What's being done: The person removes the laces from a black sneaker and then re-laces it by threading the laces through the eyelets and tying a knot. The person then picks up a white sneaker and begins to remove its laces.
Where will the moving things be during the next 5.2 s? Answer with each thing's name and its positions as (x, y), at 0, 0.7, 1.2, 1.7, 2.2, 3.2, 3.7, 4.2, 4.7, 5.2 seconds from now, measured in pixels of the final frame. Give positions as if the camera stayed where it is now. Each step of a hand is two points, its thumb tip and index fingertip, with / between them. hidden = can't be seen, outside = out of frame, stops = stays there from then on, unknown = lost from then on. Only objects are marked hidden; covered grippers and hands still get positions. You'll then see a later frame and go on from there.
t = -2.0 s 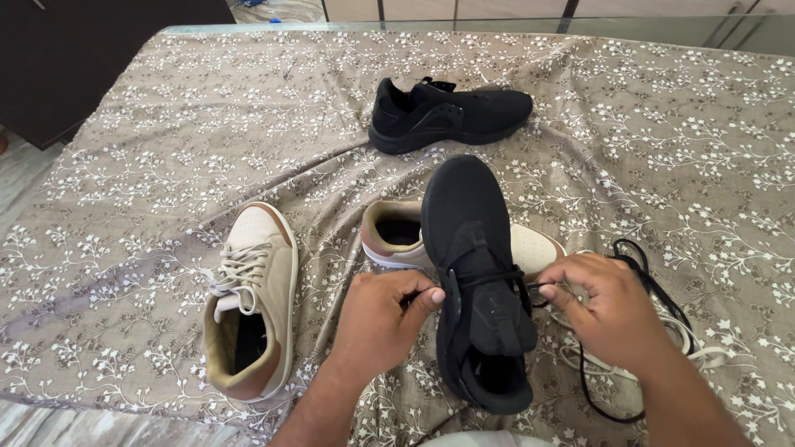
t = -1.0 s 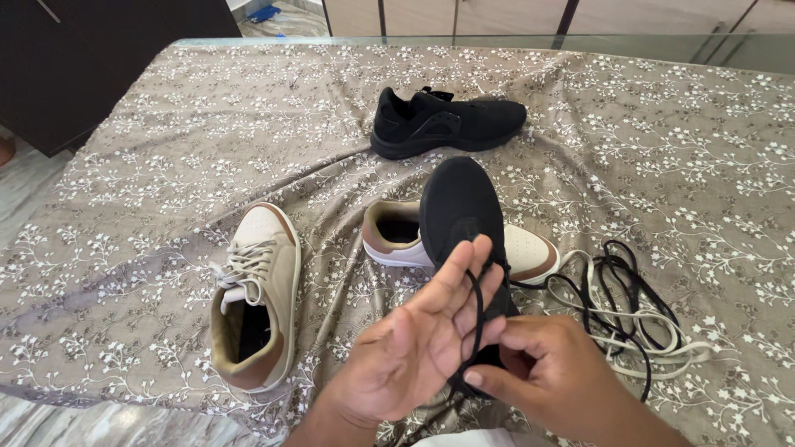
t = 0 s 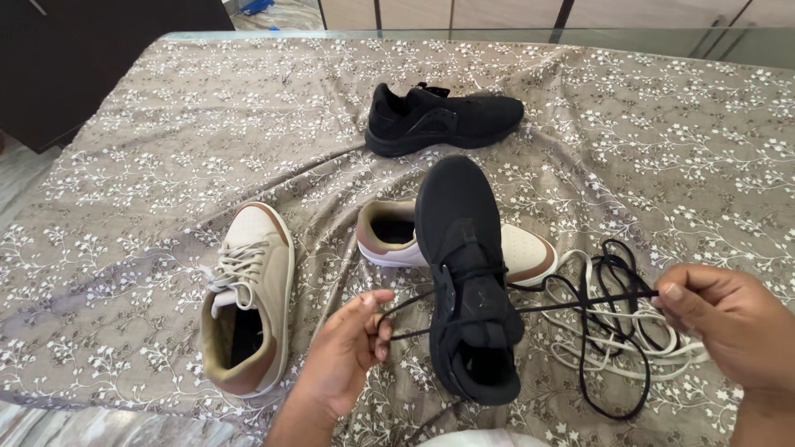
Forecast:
black shoelace: (478, 315) (494, 292) (497, 280) (512, 280) (514, 291) (507, 302) (526, 290) (552, 297) (524, 303) (536, 310)
black sneaker: (468, 278) (468, 278) (468, 278) (471, 274) (469, 277) (461, 283) (472, 297) (467, 290) (466, 295) (467, 297)
left hand: (371, 302)/(391, 299) (511, 338)/(503, 291) (495, 290)/(493, 278) (509, 287)/(507, 279) (500, 300)/(497, 296) (500, 312)/(495, 311) (484, 368)/(429, 285) (453, 358)/(406, 282) (448, 361)/(436, 293) (449, 358)/(422, 292)
right hand: (669, 284)/(655, 299) (505, 328)/(513, 311) (510, 298)/(513, 287) (515, 310)/(522, 295) (526, 295)/(532, 283) (520, 306)/(512, 293) (570, 283)/(566, 281) outside (523, 331)/(533, 316) (564, 348)/(556, 350)

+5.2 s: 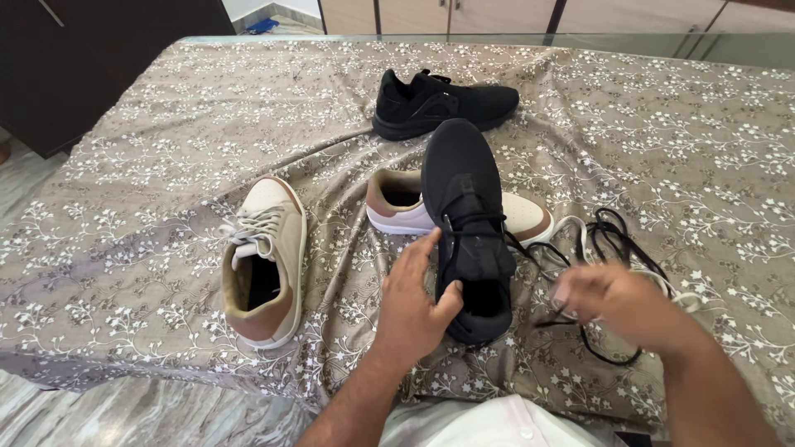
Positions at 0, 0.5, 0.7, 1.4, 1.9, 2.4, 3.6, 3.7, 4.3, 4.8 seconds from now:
black shoelace: (532, 258) (540, 261) (539, 260) (516, 291) (516, 262) (528, 245) (466, 220) (462, 224) (451, 233) (449, 233)
left hand: (454, 288)/(429, 229) (456, 284)/(426, 238) (449, 280)/(427, 245) (471, 285)/(491, 307) (386, 250)/(406, 249) (450, 210)/(459, 204) (456, 253)/(440, 228) (455, 256)/(438, 230) (429, 249)/(409, 215) (429, 250)/(410, 215)
right hand: (557, 288)/(550, 295) (569, 308)/(588, 315) (595, 288)/(605, 292) (525, 352)/(505, 343) (622, 280)/(606, 280) (632, 196)/(619, 196) (477, 220)/(481, 212) (474, 227)/(476, 218) (456, 242)/(462, 237) (454, 242)/(461, 237)

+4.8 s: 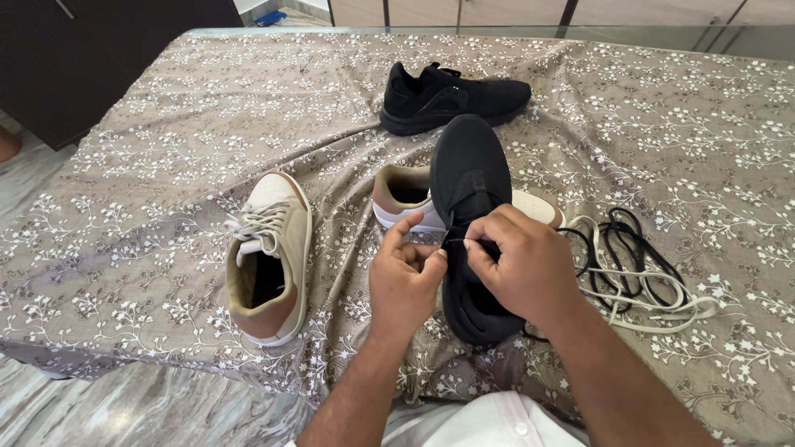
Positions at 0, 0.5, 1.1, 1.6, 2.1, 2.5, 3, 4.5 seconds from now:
left hand: (440, 252)/(421, 215) (436, 251)/(422, 216) (435, 250)/(421, 216) (437, 252)/(423, 217) (439, 253)/(423, 217) (448, 245)/(450, 239) (316, 217)/(335, 222) (377, 240)/(385, 237)
right hand: (468, 245)/(475, 240) (464, 253)/(472, 246) (464, 245)/(474, 241) (464, 248)/(474, 243) (462, 247)/(472, 244) (469, 259)/(471, 236) (527, 290)/(544, 197) (514, 285)/(527, 229)

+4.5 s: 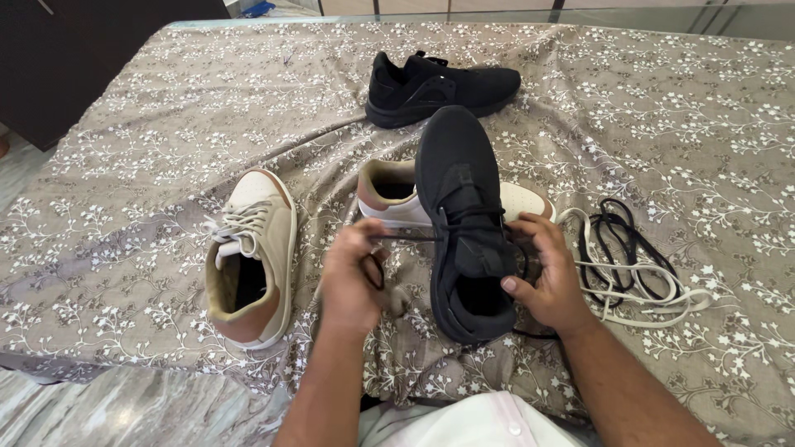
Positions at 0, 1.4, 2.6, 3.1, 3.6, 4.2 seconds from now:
black shoelace: (441, 236) (481, 230) (501, 230) (495, 232) (479, 264) (484, 258)
left hand: (361, 239)/(369, 236) (450, 263)/(428, 237) (386, 249)/(372, 228) (383, 252)/(381, 220) (433, 256)/(435, 238) (383, 233)/(356, 210)
right hand: (501, 282)/(514, 224) (517, 263)/(525, 228) (576, 235)/(586, 224) (572, 230)/(577, 225) (491, 298)/(497, 296) (498, 266)/(510, 255)

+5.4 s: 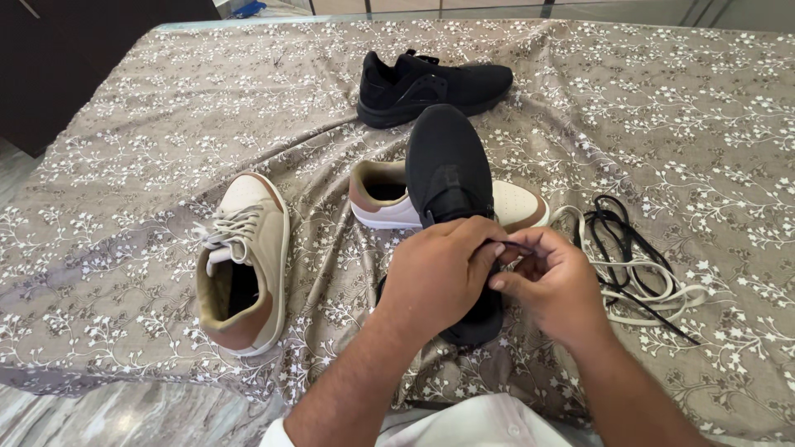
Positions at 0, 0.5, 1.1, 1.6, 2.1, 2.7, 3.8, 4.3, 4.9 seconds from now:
left hand: (497, 247)/(497, 236) (491, 253)/(492, 242) (495, 259)/(481, 255) (492, 253)/(493, 235) (501, 253)/(505, 213) (468, 293)/(421, 210) (440, 286)/(414, 216) stops
right hand: (494, 277)/(504, 242) (506, 257)/(513, 232) (512, 255)/(518, 239) (512, 256)/(520, 241) (511, 253)/(506, 238) (543, 231)/(544, 228) (602, 221)/(594, 231) (572, 300)/(559, 341) (535, 266)/(547, 275)

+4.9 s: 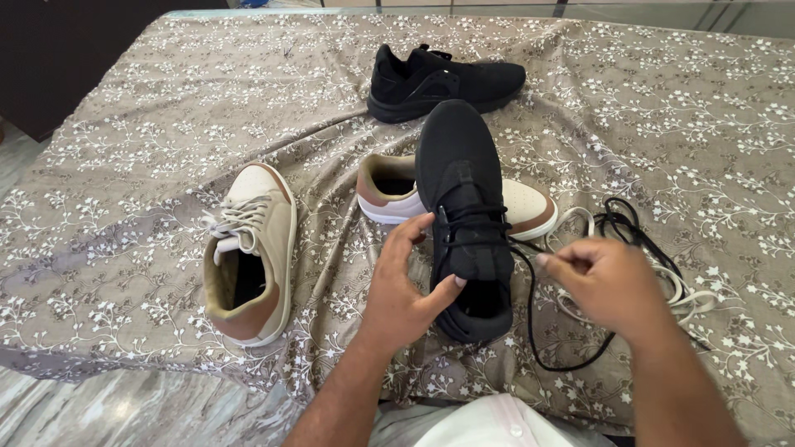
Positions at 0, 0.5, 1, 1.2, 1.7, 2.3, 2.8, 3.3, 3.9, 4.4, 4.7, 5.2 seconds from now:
black shoelace: (524, 250) (532, 251) (497, 262) (495, 258) (488, 260) (482, 241) (455, 247) (456, 241) (456, 239) (452, 242) (459, 244) (484, 236)
left hand: (457, 279)/(429, 215) (522, 338)/(492, 269) (396, 272)/(404, 263) (364, 275)/(386, 257) (475, 291)/(481, 275) (441, 267)/(432, 250) (434, 259)/(433, 251) (430, 257)/(432, 253) (431, 253)/(433, 248) (409, 239)/(415, 248) (299, 233)/(311, 232) (438, 261)/(433, 244)
right hand: (546, 266)/(558, 276) (541, 277)/(546, 271) (570, 240)/(573, 228) (566, 237)/(570, 223) (491, 289)/(500, 263) (499, 245)/(498, 230) (453, 268)/(456, 257) (450, 258)/(458, 255) (446, 262)/(450, 254) (452, 279)/(471, 223) (550, 239)/(539, 207) (530, 261)/(518, 262)

